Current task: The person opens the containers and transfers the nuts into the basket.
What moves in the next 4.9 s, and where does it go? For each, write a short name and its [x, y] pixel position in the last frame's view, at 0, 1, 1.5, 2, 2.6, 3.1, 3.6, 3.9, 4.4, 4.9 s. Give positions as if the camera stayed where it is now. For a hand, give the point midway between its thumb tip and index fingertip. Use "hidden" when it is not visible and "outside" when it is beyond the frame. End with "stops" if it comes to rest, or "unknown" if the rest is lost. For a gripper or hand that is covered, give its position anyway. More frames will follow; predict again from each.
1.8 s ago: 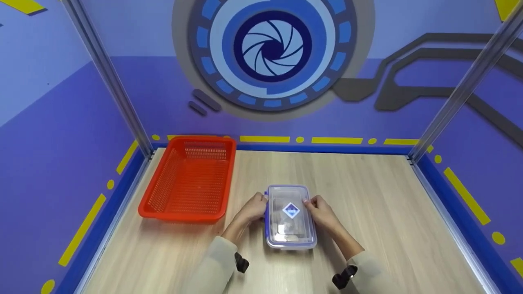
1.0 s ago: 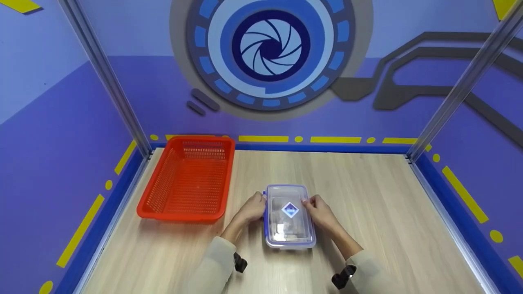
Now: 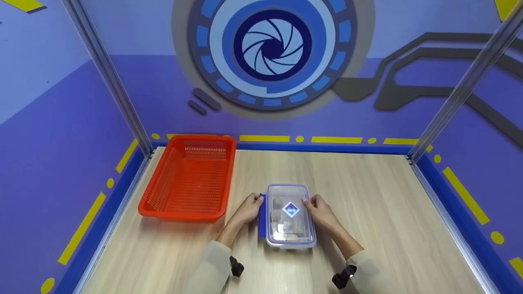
clear plastic lid with blue rim: [291, 214] [290, 213] [291, 214] [291, 214] [290, 213] [291, 213] [291, 211] [293, 204] [298, 198] [308, 186]
left hand: [266, 202] [267, 204] [268, 200] [271, 209] [271, 213] [273, 213] [273, 210] [274, 203] [279, 194] [288, 181]
right hand: [309, 205] [309, 205] [312, 204] [310, 214] [310, 216] [311, 217] [312, 214] [314, 208] [319, 202] [331, 188]

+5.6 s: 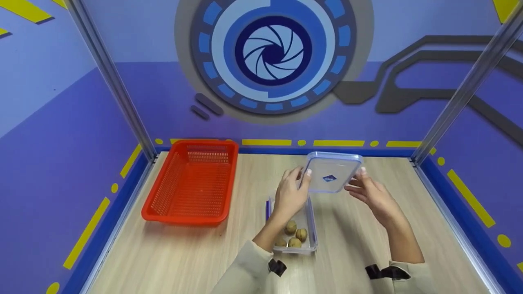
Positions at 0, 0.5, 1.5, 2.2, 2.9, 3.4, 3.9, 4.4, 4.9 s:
clear plastic lid with blue rim: [331, 173] [339, 186] [360, 214] [359, 224] stops
left hand: [308, 172] [313, 184] [339, 212] [338, 223] [340, 225] [341, 222] [333, 214] [302, 211] [297, 220]
right hand: [356, 175] [366, 184] [380, 214] [383, 223] [381, 225] [382, 223] [372, 206] [331, 204] [316, 211]

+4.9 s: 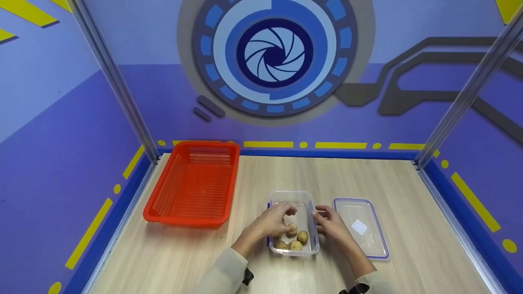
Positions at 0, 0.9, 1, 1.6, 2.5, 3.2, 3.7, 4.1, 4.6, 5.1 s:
walnut: [292, 230] [292, 229] [292, 229] [291, 229] [267, 189] [218, 185] [215, 194] [216, 196] [220, 205] [220, 205]
left hand: [298, 223] [297, 229] [297, 229] [296, 230] [273, 193] [224, 188] [220, 196] [221, 198] [221, 198] [228, 185]

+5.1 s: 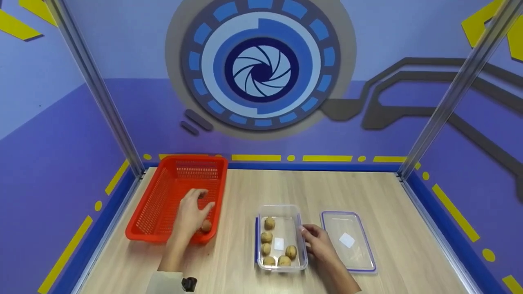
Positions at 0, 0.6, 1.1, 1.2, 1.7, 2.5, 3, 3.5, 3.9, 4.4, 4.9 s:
walnut: [270, 223] [270, 223] [270, 223] [270, 223] [270, 223] [270, 222] [271, 222] [271, 222] [271, 222] [271, 222] [271, 211]
left hand: [215, 200] [254, 202] [270, 214] [271, 214] [277, 217] [277, 221] [276, 221] [275, 222] [275, 222] [275, 224] [277, 215]

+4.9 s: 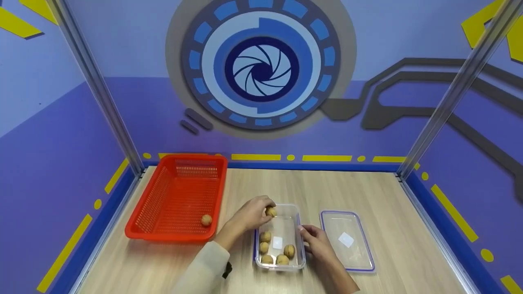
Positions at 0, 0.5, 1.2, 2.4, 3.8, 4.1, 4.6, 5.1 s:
walnut: [270, 211] [249, 200] [205, 196] [202, 208] hidden hidden [204, 219] [204, 219]
left hand: [276, 214] [255, 202] [212, 200] [207, 210] [219, 205] [244, 206] [285, 228] [294, 238]

